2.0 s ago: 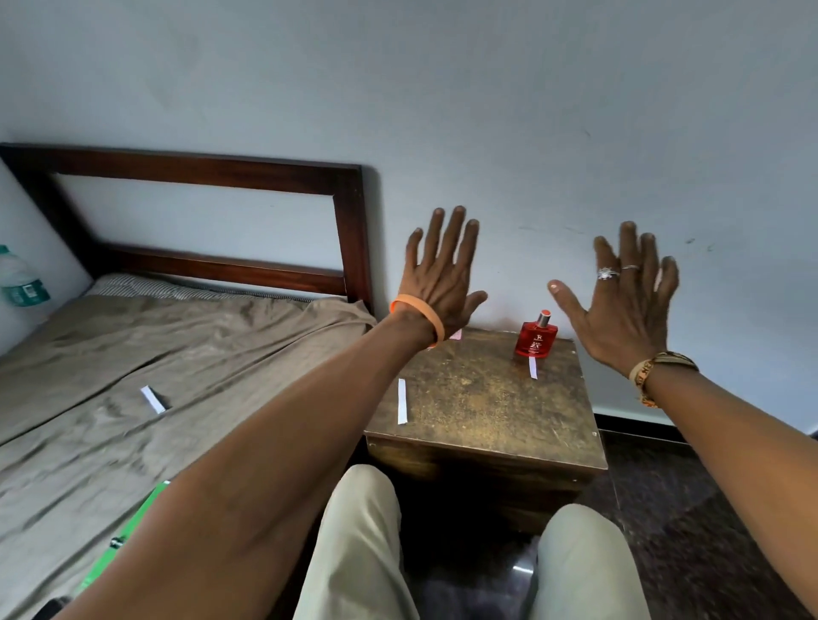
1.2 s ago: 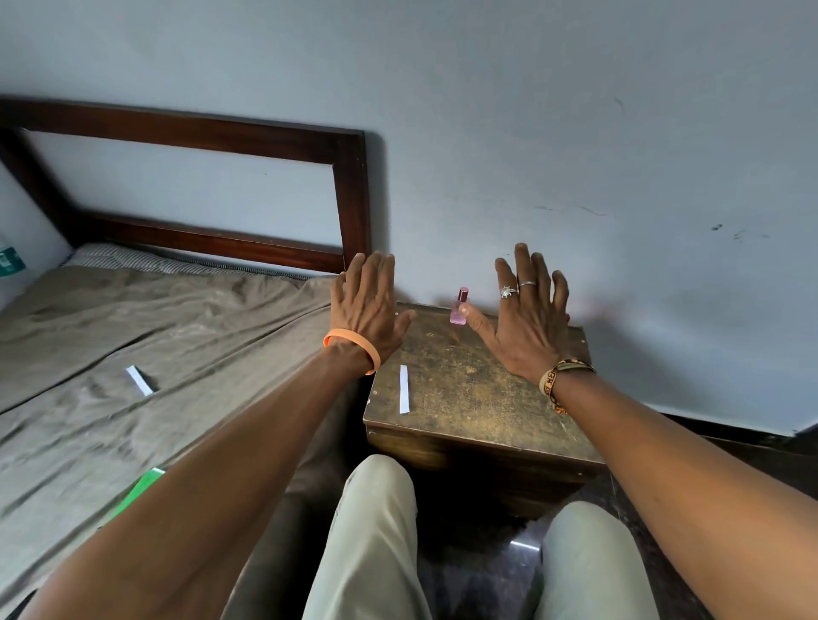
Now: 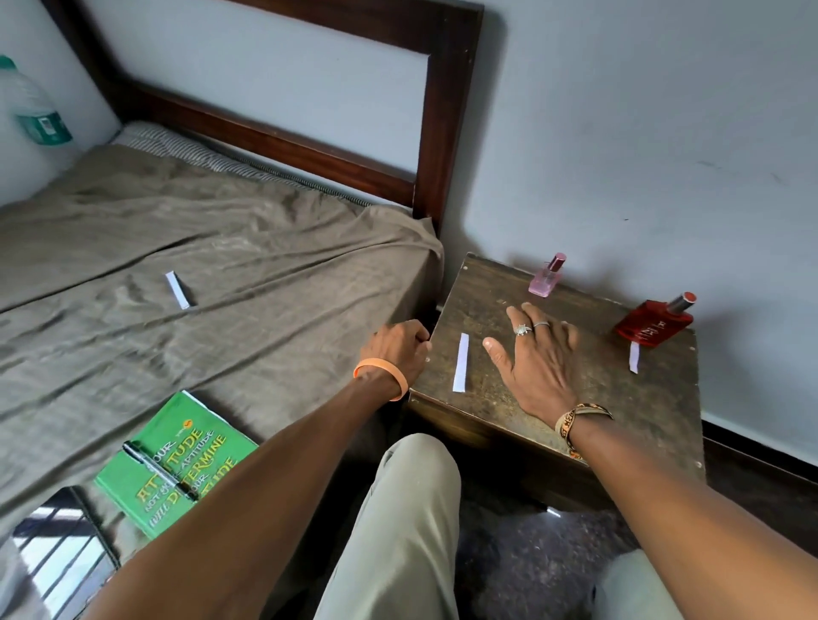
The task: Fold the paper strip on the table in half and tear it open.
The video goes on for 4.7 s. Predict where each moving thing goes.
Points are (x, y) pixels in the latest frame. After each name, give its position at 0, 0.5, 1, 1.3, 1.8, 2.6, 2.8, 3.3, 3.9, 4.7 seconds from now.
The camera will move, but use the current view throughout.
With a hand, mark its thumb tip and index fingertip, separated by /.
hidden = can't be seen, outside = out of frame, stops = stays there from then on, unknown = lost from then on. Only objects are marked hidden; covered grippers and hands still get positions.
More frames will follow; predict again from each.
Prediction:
long white paper strip: (461, 363) (461, 363) (467, 381) (501, 335) (593, 368) (583, 374) (570, 354) (596, 366) (585, 395) (601, 373)
left hand: (426, 339)/(425, 336) (467, 353)/(468, 327) (476, 352)/(471, 336) (500, 321)/(497, 324) (556, 329)/(557, 332) (557, 327)/(556, 328) (546, 315)/(548, 317) (562, 326)/(562, 325) (559, 357)/(560, 356) (561, 329)/(560, 325)
right hand: (492, 337)/(514, 318) (481, 347)/(470, 330) (484, 348)/(479, 340) (498, 338)/(498, 333) (576, 352)/(586, 353) (569, 356)/(578, 378) (568, 349)/(571, 365) (588, 312)/(574, 330) (593, 317)/(596, 340) (587, 365)/(600, 350)

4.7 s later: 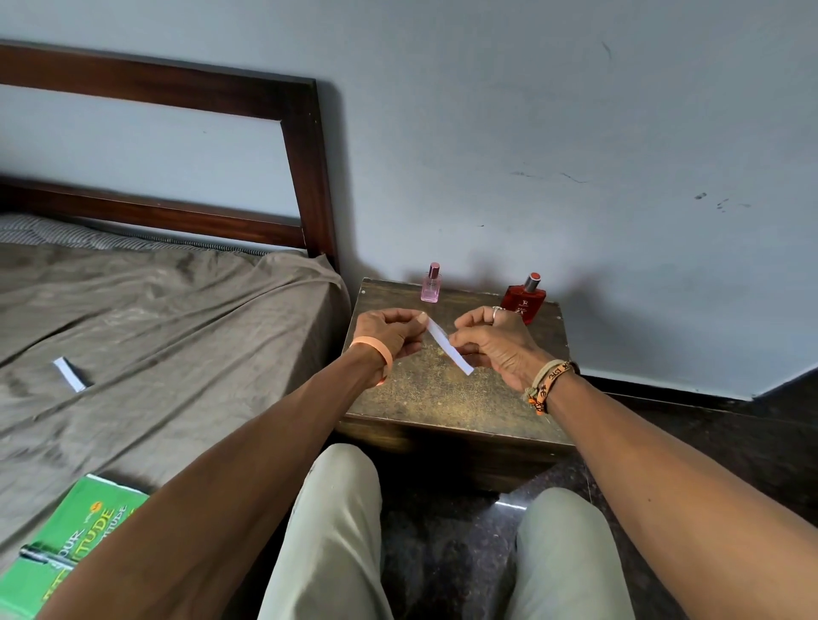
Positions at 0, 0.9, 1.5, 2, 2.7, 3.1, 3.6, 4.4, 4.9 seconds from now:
long white paper strip: (450, 346) hidden hidden (376, 392) (367, 376) stops
narrow white paper strip piece: hidden hidden hidden (394, 380) (413, 370) (464, 361) (490, 368) (461, 385) (462, 381)
left hand: (426, 322)/(424, 319) (415, 339)/(414, 340) (391, 350)/(395, 355) (374, 365)/(368, 363) (382, 339)/(381, 337) (461, 348)/(458, 338) (484, 356)/(480, 346) (452, 386)/(461, 384) (412, 370)/(412, 365)
right hand: (447, 345)/(456, 331) (414, 347)/(425, 360) (400, 350)/(407, 364) (376, 356)/(379, 362) (409, 355)/(408, 352) (455, 345)/(467, 338) (484, 372)/(494, 360) (456, 390)/(461, 381) (473, 371)/(474, 366)

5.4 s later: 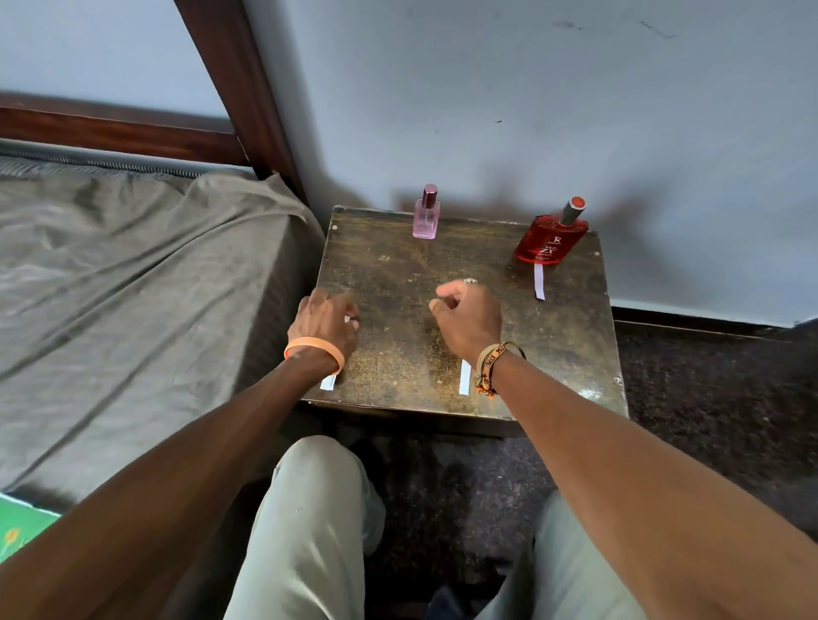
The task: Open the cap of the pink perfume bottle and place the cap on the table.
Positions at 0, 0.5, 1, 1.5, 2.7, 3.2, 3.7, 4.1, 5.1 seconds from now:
pink perfume bottle: (426, 220) (426, 220) (427, 229) (515, 274) (567, 359) (562, 357) (564, 361) (565, 361) (551, 359)
shiny pink perfume cap: (429, 196) (429, 196) (431, 211) (526, 252) (570, 345) (567, 347) (567, 348) (566, 349) (569, 329)
left hand: (353, 322)/(355, 318) (402, 230)/(393, 192) (421, 236)/(422, 218) (509, 286)/(512, 262) (578, 356)/(585, 351) (573, 361)/(582, 335) (560, 355)/(576, 340) (561, 357)/(576, 332) (565, 343)/(582, 318)
right hand: (434, 300)/(438, 290) (430, 224)/(452, 191) (427, 232)/(427, 220) (518, 283)/(519, 271) (544, 368)/(555, 366) (540, 373)/(551, 362) (538, 369)/(553, 364) (538, 369)/(550, 356) (555, 351)/(572, 318)

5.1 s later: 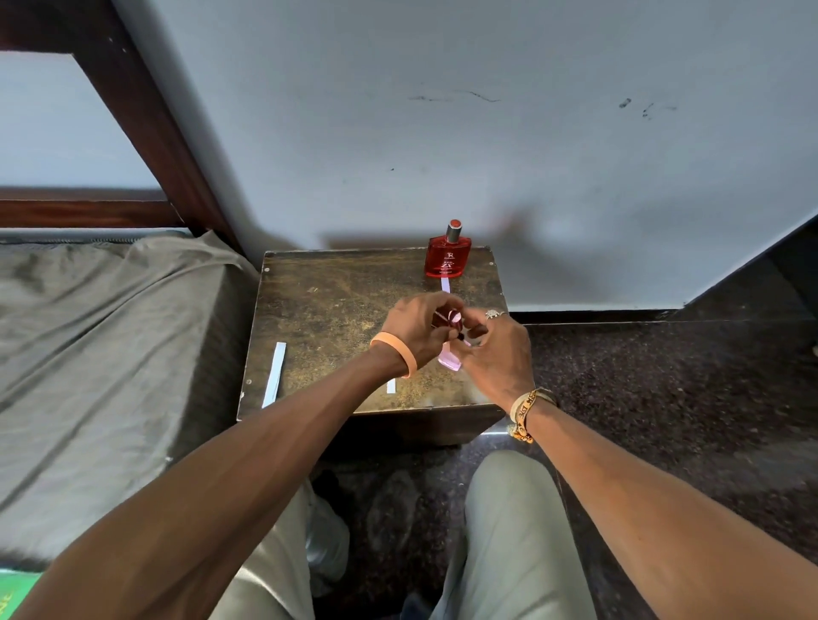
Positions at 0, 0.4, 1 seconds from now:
shiny pink perfume cap: (452, 318) (344, 287) (281, 313)
left hand: (453, 330)/(461, 308) (344, 301)/(346, 279) (278, 324)/(286, 305)
right hand: (446, 338)/(456, 311) (341, 296)/(344, 291) (292, 319)/(284, 316)

